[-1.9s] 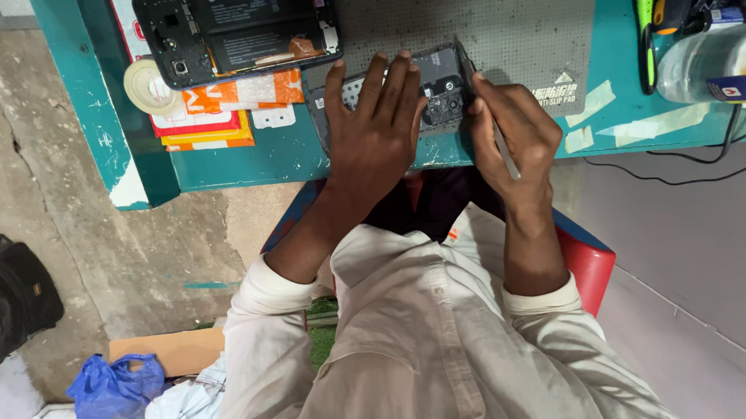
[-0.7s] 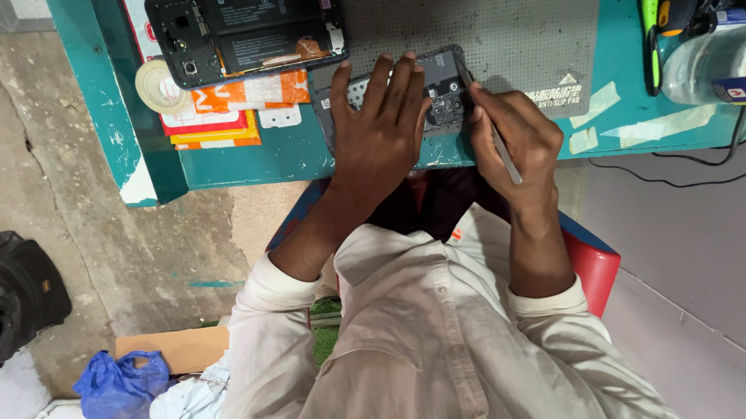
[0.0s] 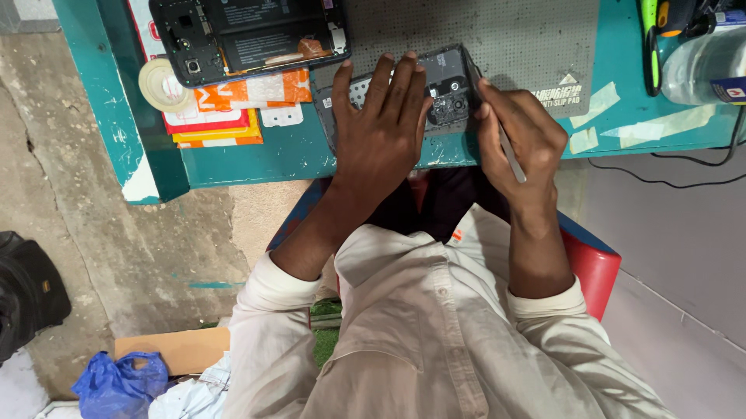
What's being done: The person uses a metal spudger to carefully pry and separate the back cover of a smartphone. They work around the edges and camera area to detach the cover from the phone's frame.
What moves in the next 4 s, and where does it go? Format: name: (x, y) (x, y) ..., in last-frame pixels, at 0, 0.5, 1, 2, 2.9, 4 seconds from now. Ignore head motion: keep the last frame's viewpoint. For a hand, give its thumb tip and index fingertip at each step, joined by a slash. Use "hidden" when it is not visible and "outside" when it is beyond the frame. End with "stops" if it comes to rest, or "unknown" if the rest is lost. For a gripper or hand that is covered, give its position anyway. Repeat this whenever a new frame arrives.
silver metal tweezers: (495, 116) (489, 116) (489, 112) (513, 108) (512, 112) (541, 105)
left hand: (427, 101)/(417, 70) (428, 101)/(418, 70) (428, 101)/(419, 71) (460, 44)/(450, 37) (434, 10)/(435, 17) (445, 43)/(456, 36)
right hand: (489, 101)/(487, 76) (481, 103)/(479, 78) (482, 97)/(481, 72) (504, 92)/(504, 70) (504, 99)/(503, 75) (559, 87)/(541, 66)

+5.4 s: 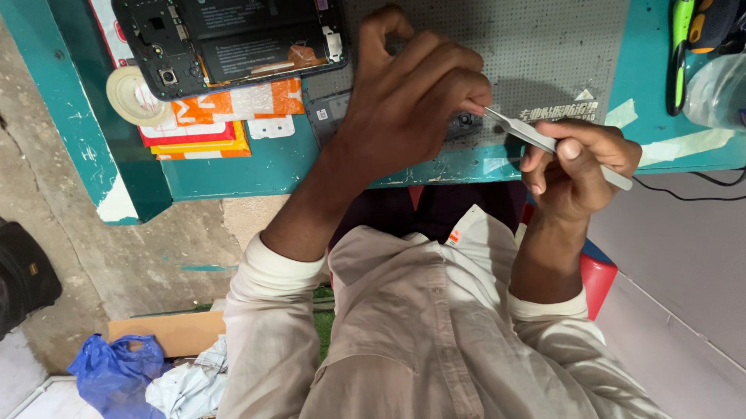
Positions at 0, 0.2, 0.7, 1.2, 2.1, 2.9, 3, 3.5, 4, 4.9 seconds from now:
silver metal tweezers: (557, 148) (578, 148) (567, 149) (558, 158) (557, 147) (551, 99) (545, 103) (548, 102) (554, 105) (634, 16)
gray smartphone back cover: (394, 109) (394, 109) (394, 109) (394, 109) (394, 109) (394, 109) (394, 109) (394, 109) (394, 109) (415, 88)
left hand: (474, 93)/(474, 93) (462, 70)/(453, 71) (486, 124)/(490, 102) (484, 156)/(469, 137) (470, 128)/(475, 124) (422, 44)/(432, 39) (432, 47)/(437, 38) (441, 32)/(429, 21) (431, 11)/(402, 29) (424, 133)/(417, 47)
right hand: (580, 146)/(556, 125) (605, 146)/(574, 127) (590, 145)/(562, 125) (573, 153)/(546, 139) (569, 142)/(549, 124) (559, 93)/(540, 69) (553, 94)/(535, 69) (557, 90)/(539, 63) (560, 87)/(545, 60) (610, 37)/outside

